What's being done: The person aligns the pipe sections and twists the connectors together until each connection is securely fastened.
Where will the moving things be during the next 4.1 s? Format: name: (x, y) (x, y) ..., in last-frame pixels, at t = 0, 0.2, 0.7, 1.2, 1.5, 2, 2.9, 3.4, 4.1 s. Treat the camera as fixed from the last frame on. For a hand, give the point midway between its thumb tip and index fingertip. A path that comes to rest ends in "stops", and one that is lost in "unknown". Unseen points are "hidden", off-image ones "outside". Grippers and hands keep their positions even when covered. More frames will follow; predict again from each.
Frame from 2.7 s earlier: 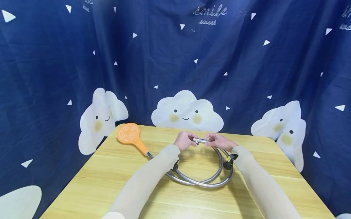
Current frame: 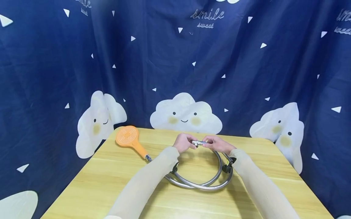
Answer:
small chrome valve connector: (195, 144) (195, 143) (196, 143) (195, 143) (196, 142) (199, 140) (209, 138) (213, 138) (218, 141)
left hand: (196, 145) (197, 144) (197, 145) (197, 144) (198, 144) (199, 139) (189, 141) (184, 140) (183, 140)
right hand: (202, 146) (203, 145) (203, 146) (202, 146) (203, 146) (208, 145) (216, 145) (219, 146) (224, 150)

